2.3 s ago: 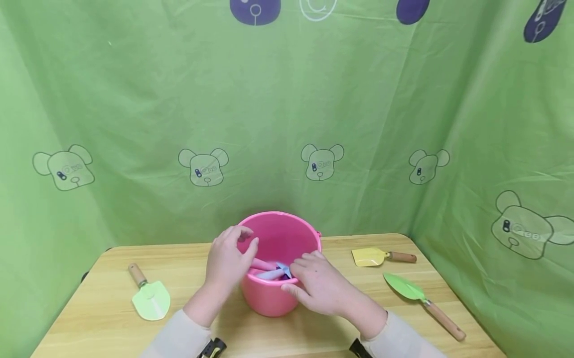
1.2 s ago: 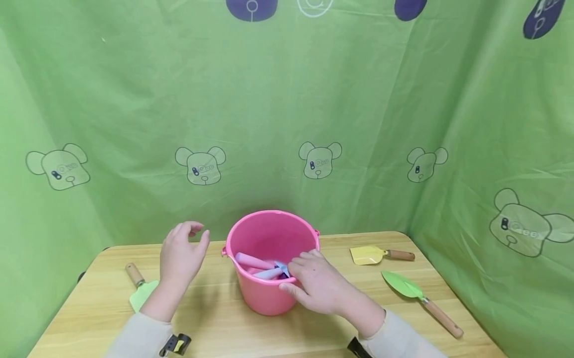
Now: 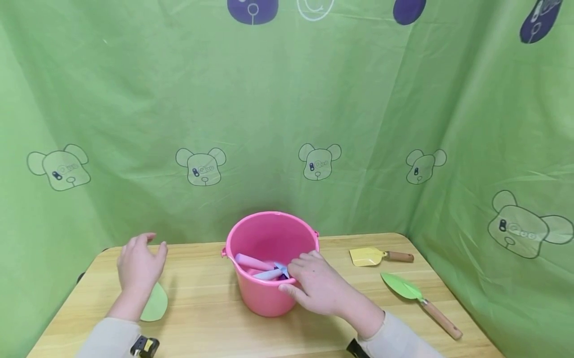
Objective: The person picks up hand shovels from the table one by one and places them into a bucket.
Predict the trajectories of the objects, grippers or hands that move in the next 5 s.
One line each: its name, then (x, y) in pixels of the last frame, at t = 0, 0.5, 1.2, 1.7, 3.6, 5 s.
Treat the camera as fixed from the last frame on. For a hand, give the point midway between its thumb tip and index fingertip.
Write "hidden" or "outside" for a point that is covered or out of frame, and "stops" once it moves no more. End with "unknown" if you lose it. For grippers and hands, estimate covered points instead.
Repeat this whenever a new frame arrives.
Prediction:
left hand: (175, 238) (168, 244) (159, 254) (156, 260) (159, 275) (175, 253)

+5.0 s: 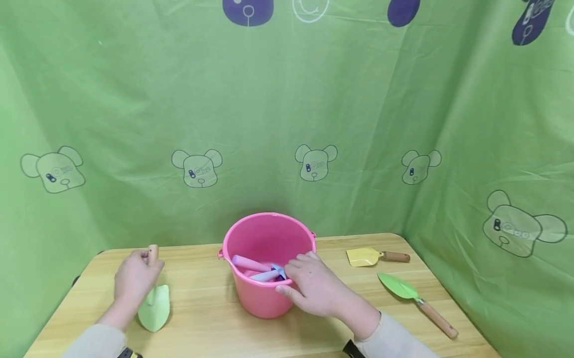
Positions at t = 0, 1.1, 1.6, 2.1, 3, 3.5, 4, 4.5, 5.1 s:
pale green shovel with wooden handle: (153, 293) (176, 293) (186, 290) (193, 286) (201, 283) (200, 273) (192, 256) (189, 243) (194, 224)
left hand: (171, 255) (201, 256) (208, 257) (214, 260) (219, 262) (218, 251) (208, 235) (206, 221) (210, 205)

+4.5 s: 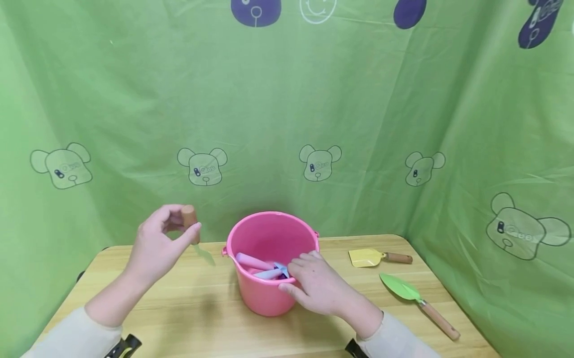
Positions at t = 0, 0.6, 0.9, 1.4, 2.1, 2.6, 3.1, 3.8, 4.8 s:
pale green shovel with wooden handle: (196, 240) (201, 221) (206, 215) (222, 213) (247, 222) (259, 231) (263, 239) (267, 248) (269, 256)
left hand: (211, 219) (216, 203) (221, 196) (235, 195) (262, 207) (273, 218) (277, 225) (281, 232) (284, 251)

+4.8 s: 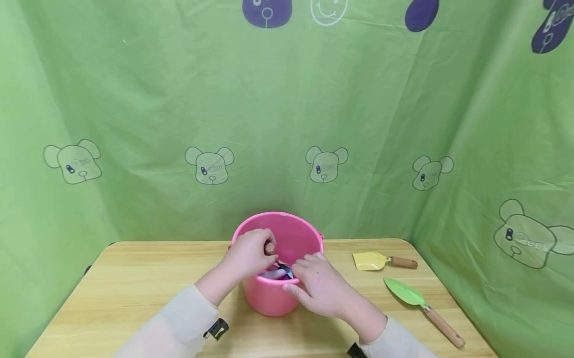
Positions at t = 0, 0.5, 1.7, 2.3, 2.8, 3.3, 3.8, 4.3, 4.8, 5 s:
pale green shovel with wooden handle: (274, 257) (277, 259) (284, 261) stops
left hand: (288, 251) (291, 254) (301, 256) (301, 256) (300, 251) (294, 245) (285, 259) (284, 268) (287, 276) (288, 276)

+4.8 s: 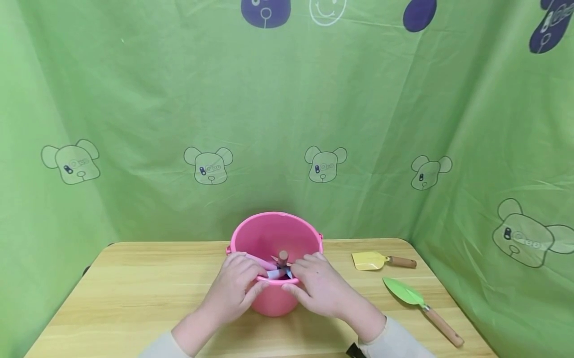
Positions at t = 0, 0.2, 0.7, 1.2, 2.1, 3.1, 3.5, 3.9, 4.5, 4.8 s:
right hand: (303, 283) (303, 283) (303, 283) (302, 282) (304, 282) (321, 263) (342, 259) (359, 258) (386, 262) (395, 265)

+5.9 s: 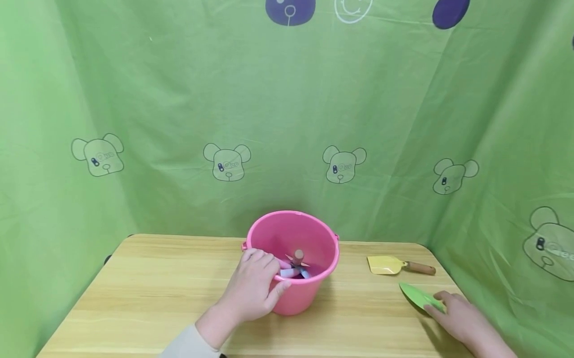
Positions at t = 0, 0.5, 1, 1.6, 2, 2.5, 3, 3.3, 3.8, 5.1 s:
bright green pointed trowel with wooden handle: (433, 308) (438, 312) (438, 315) (438, 316) (436, 314) (433, 304) (431, 292) (429, 287) (421, 278) (410, 276)
right hand: (442, 297) (446, 313) (451, 324) (460, 331) (457, 332) (450, 311) (448, 295) (449, 292) (442, 280) (413, 272)

